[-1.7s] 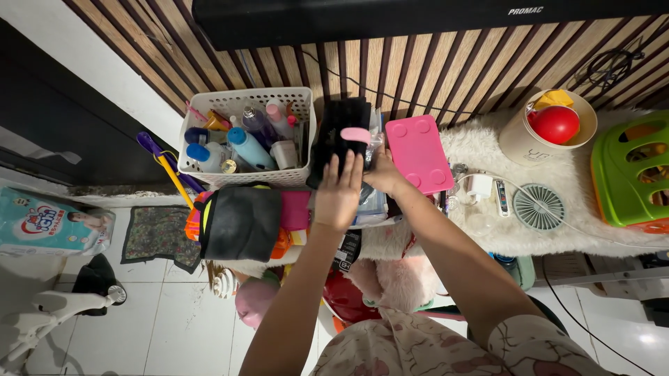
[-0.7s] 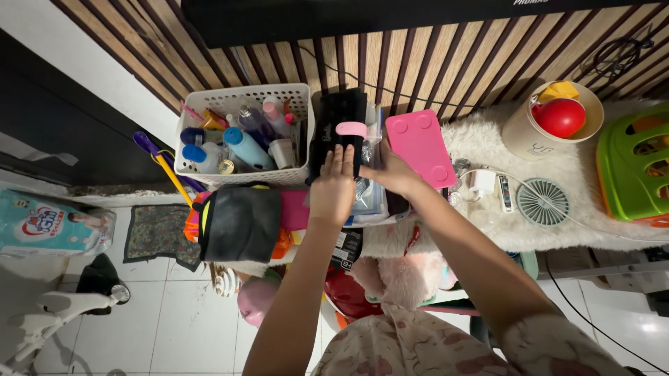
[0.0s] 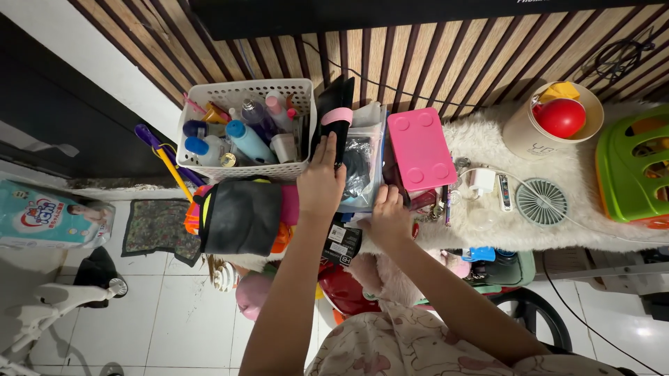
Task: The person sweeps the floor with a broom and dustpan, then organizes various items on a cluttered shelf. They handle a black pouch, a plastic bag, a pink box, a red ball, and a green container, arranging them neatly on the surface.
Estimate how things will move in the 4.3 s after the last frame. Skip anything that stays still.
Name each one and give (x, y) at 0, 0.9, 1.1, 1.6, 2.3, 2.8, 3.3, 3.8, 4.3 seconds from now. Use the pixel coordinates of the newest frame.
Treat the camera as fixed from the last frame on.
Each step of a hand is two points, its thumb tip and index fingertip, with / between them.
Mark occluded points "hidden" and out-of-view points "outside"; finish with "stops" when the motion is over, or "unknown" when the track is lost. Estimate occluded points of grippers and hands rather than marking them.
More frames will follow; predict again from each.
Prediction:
black wallet with pink strap: (332, 123) (332, 126) (329, 120) (326, 118) (330, 106) (337, 114) (361, 128) (374, 131) (355, 134)
crumpled white plastic wrapper: hidden (425, 205) (407, 121) (343, 93) (345, 120) (356, 133) (330, 118) stops
left hand: (340, 165)/(330, 133) (343, 167)/(350, 148) (338, 168)/(346, 143) (330, 164)/(334, 138) (330, 157)/(335, 128) (339, 154)/(345, 133) (366, 182)/(382, 160) (374, 205)/(338, 157) (376, 206)/(328, 158)
right hand: (360, 225)/(385, 189) (444, 202)/(419, 188) (430, 138)/(406, 122) (378, 122)/(351, 119) (358, 129)/(342, 95) (352, 101)/(352, 105) (379, 107)/(378, 104) (385, 103)/(377, 105) (359, 106)/(353, 114)

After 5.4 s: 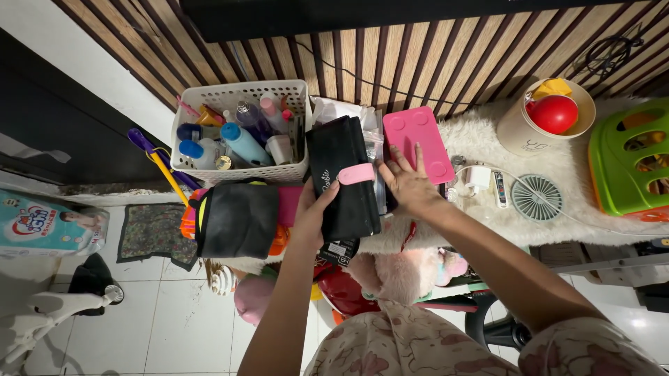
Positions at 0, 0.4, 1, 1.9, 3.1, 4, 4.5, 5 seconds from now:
black wallet with pink strap: (343, 179) (341, 167) (352, 166) (351, 184) (342, 180) (329, 187) (344, 163) (345, 166)
brown S&R card holder: (395, 202) (395, 205) (423, 141) (339, 146) (320, 140) (308, 144) (333, 123) (341, 130)
pink plastic box: (417, 147) (417, 147) (417, 147) (417, 150) (402, 134) (407, 150) stops
left hand: (336, 185)/(330, 169) (340, 171)/(326, 158) (335, 160)/(334, 156) (327, 166)/(323, 157) (312, 163)/(304, 156) (298, 168)/(296, 159) (326, 140)/(313, 138) (334, 143)/(321, 137)
right hand: (396, 209)/(379, 156) (402, 236)/(387, 177) (425, 183)/(420, 112) (414, 146)/(454, 115) (424, 130)/(424, 137) (369, 250)/(372, 250) (361, 248)/(364, 259) (349, 169)/(360, 123)

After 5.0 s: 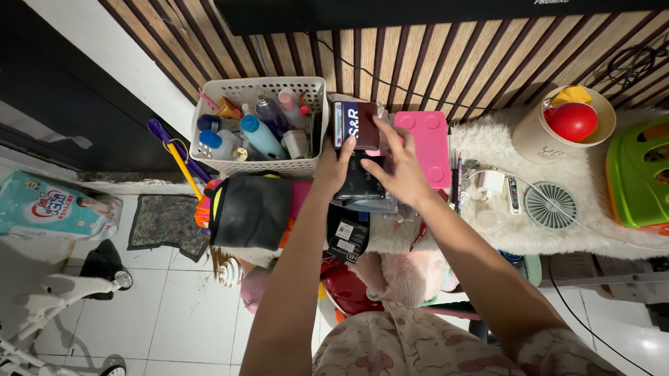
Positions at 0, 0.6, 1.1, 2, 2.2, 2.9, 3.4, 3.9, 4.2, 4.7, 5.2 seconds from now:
brown S&R card holder: (356, 125) (350, 122) stops
small white packet: (409, 199) (409, 199) (409, 199) (409, 199) (409, 199) (417, 201) (419, 203) (420, 198) (389, 178) (264, 147) hidden
left hand: (350, 138)/(336, 132) (354, 198)/(335, 149) (356, 192)/(335, 144) (369, 194)/(327, 149) (381, 194)/(334, 155) (405, 211)/(407, 202) (410, 199)/(410, 191) (408, 192)/(413, 189) (376, 179)/(373, 170) (260, 154)/(251, 136) (257, 159)/(265, 155)
right hand: (364, 164)/(378, 119) (348, 150)/(351, 115) (346, 144)/(349, 110) (352, 140)/(354, 100) (428, 118)/(434, 96) (436, 213)/(428, 198) (428, 213)/(428, 199) (429, 206)/(423, 197) (406, 179)/(402, 173) (283, 143)/(276, 142) (282, 154)/(285, 157)

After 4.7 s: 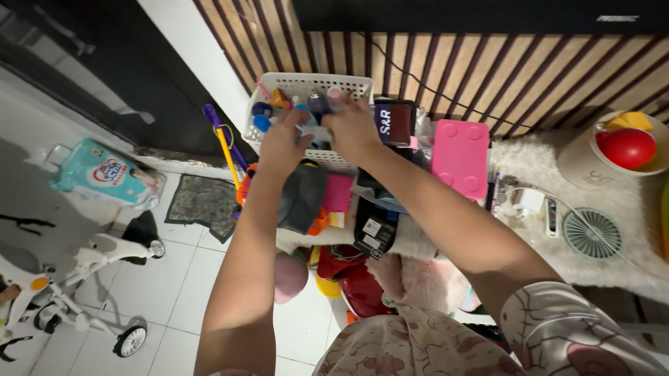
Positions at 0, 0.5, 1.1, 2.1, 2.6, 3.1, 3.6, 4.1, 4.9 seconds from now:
bunch of pens: (494, 195) (494, 195) (495, 193) (508, 185) (498, 159) (506, 157) outside outside outside
left hand: (310, 139)/(305, 121) (305, 146)/(311, 143) (421, 140)/(404, 141) (460, 229)/(450, 222) (465, 231)/(458, 220) (514, 169)/(504, 151) (602, 194)/(603, 142) (567, 177)/(552, 144) (561, 174)/(547, 146)
right hand: (333, 133)/(326, 131) (329, 144)/(330, 147) (482, 220)/(474, 213) (505, 197)/(525, 193) (488, 170)/(499, 173) (501, 182)/(502, 167) (663, 169)/outside outside outside

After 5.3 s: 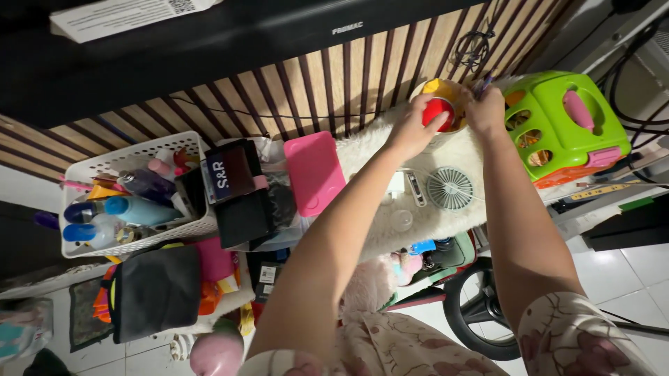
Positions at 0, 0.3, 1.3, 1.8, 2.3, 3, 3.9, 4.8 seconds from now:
bunch of pens: (482, 89) (474, 87) (479, 84) (450, 86) (472, 79) (473, 84) (352, 97) (385, 106)
cream paper tub: (438, 111) (434, 113) (443, 115) (437, 119) (445, 116) (437, 110) (321, 124) (361, 130)
red and white ball: (437, 114) (435, 117) (438, 122) (442, 124) (445, 121) (435, 114) (317, 123) (363, 133)
left hand: (445, 114)/(430, 95) (449, 148)/(443, 118) (438, 159)/(446, 136) (434, 144)/(450, 135) (442, 144)/(447, 134) (432, 139)/(440, 127) (318, 155)/(312, 130) (354, 166)/(333, 138)
right hand: (465, 91)/(465, 91) (455, 94)/(468, 100) (462, 88)/(465, 88) (441, 108)/(447, 108) (459, 84)/(465, 85) (468, 112)/(461, 105) (351, 110)/(345, 107) (391, 124)/(386, 117)

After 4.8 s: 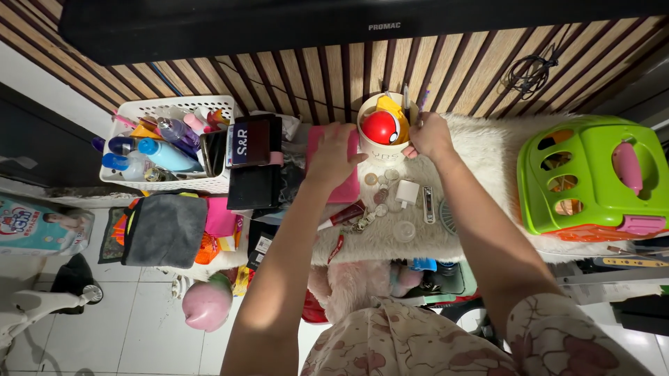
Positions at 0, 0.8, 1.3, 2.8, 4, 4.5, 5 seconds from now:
white charger with cable: (407, 192) (409, 189) (486, 154) outside (667, 167) outside outside
left hand: (364, 159)/(352, 125) (419, 169)/(414, 152) (475, 172)/(471, 140) outside (617, 192)/(646, 160) (651, 276)/outside (642, 278)/outside
right hand: (416, 127)/(415, 119) (411, 207)/(401, 182) (473, 176)/(475, 141) outside (641, 270)/(623, 272) outside outside

